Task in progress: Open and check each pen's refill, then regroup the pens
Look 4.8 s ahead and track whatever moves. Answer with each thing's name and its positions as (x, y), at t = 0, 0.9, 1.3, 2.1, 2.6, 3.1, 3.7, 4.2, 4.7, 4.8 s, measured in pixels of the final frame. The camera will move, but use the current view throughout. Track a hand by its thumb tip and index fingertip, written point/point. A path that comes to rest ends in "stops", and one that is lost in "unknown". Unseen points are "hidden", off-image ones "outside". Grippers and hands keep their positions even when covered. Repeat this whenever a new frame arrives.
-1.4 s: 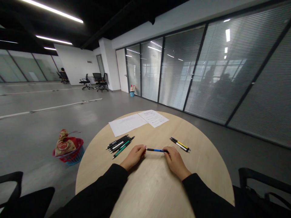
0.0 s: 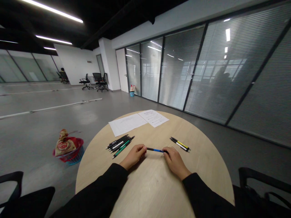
blue and black pen: (157, 150) (150, 150) stops
left hand: (149, 147)/(145, 155) (150, 146)/(149, 148) (154, 150)/(154, 150) (154, 151)/(154, 151) (153, 150)/(153, 151) (153, 150)/(153, 151) (153, 150)/(153, 152) (154, 151)/(152, 152) (152, 148)/(148, 151) (152, 148)/(149, 150)
right hand: (165, 153)/(162, 152) (153, 165)/(149, 165) (152, 167)/(147, 164) (152, 167)/(149, 166) (152, 165)/(149, 166) (152, 168)/(148, 165) (151, 167)/(149, 167) (151, 167)/(149, 167) (154, 166)/(149, 162) (154, 164)/(151, 157)

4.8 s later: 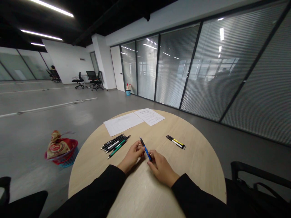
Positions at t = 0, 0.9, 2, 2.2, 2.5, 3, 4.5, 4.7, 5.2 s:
blue and black pen: (146, 150) (157, 148) (174, 144) stops
green and black pen: (117, 149) (117, 149) (117, 149) (117, 149) (117, 149) (115, 151) (141, 163) (149, 157) (154, 153)
left hand: (147, 147)/(145, 149) (145, 146)/(142, 143) (144, 148)/(143, 147) (144, 148)/(143, 147) (144, 148)/(143, 147) (133, 145)/(133, 144) (143, 149)/(146, 146) (143, 147)/(146, 146) (145, 149)/(145, 148)
right hand: (150, 163)/(147, 156) (164, 153)/(163, 155) (179, 148)/(179, 147) (179, 147)/(179, 147) (179, 147)/(179, 146) (166, 149)/(166, 154) (161, 154)/(160, 157) (158, 154)/(158, 156) (158, 159)/(159, 159)

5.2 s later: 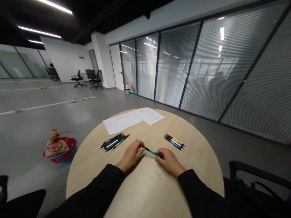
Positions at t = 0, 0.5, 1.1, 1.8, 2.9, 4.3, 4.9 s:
green and black pen: (153, 153) (153, 148) (153, 146) (153, 146) (154, 146) stops
right hand: (157, 158)/(157, 158) (161, 151)/(159, 150) (164, 147)/(162, 146) (164, 147)/(163, 147) (165, 145)/(165, 151) (162, 150)/(161, 151) (162, 149)/(161, 151)

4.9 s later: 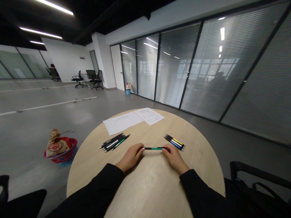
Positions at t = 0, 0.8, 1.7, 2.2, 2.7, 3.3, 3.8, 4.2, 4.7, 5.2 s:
left hand: (144, 148)/(144, 153) (145, 148)/(142, 155) (144, 148)/(143, 151) (145, 150)/(144, 150) (145, 149)/(144, 149) (144, 148)/(142, 156) (144, 149)/(143, 152) (144, 148)/(141, 156) (144, 148)/(142, 148) (140, 148)/(140, 148)

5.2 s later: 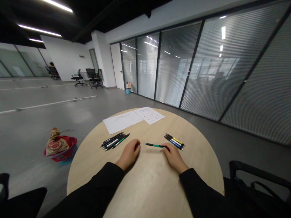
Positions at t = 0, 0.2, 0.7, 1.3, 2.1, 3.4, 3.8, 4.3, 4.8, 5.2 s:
thin pen refill: (144, 144) (144, 143) (144, 144) (144, 144) (144, 144) (143, 141) (141, 138) (146, 143) (148, 144) (151, 147)
left hand: (140, 147)/(140, 147) (142, 149)/(138, 153) (141, 149)/(139, 151) (141, 149)/(142, 150) (141, 148)/(142, 150) (136, 141)/(137, 143) (134, 139)/(135, 142) (140, 144)/(140, 146) (141, 144)/(141, 148) (143, 146)/(143, 149)
right hand: (164, 148)/(161, 148) (164, 148)/(161, 147) (164, 148)/(160, 148) (164, 148)/(161, 147) (164, 148)/(161, 148) (168, 145)/(165, 143) (168, 146)/(165, 144) (166, 151)/(162, 150) (163, 150)/(161, 147) (161, 150)/(160, 151)

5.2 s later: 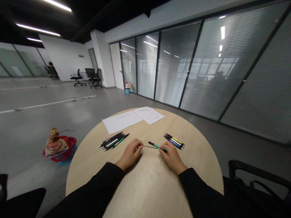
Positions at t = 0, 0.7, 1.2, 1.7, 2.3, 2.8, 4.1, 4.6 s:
thin pen refill: (151, 147) (157, 142) (152, 148) (151, 149) (151, 149) (151, 149) (151, 149) (152, 153)
small pen spring: hidden (136, 147) (138, 146) (140, 146) (142, 146) (142, 146) hidden hidden
left hand: (142, 146)/(143, 149) (135, 142)/(134, 143) (136, 147)/(135, 148) (138, 147)/(136, 149) (133, 140)/(135, 140) (132, 143)/(135, 141) (143, 151)/(146, 145) (147, 153)/(149, 153)
right hand: (161, 150)/(159, 151) (166, 145)/(165, 148) (161, 151)/(161, 153) (161, 153)/(159, 153) (166, 144)/(164, 143) (166, 143)/(162, 146) (166, 151)/(164, 151) (166, 151)/(164, 151)

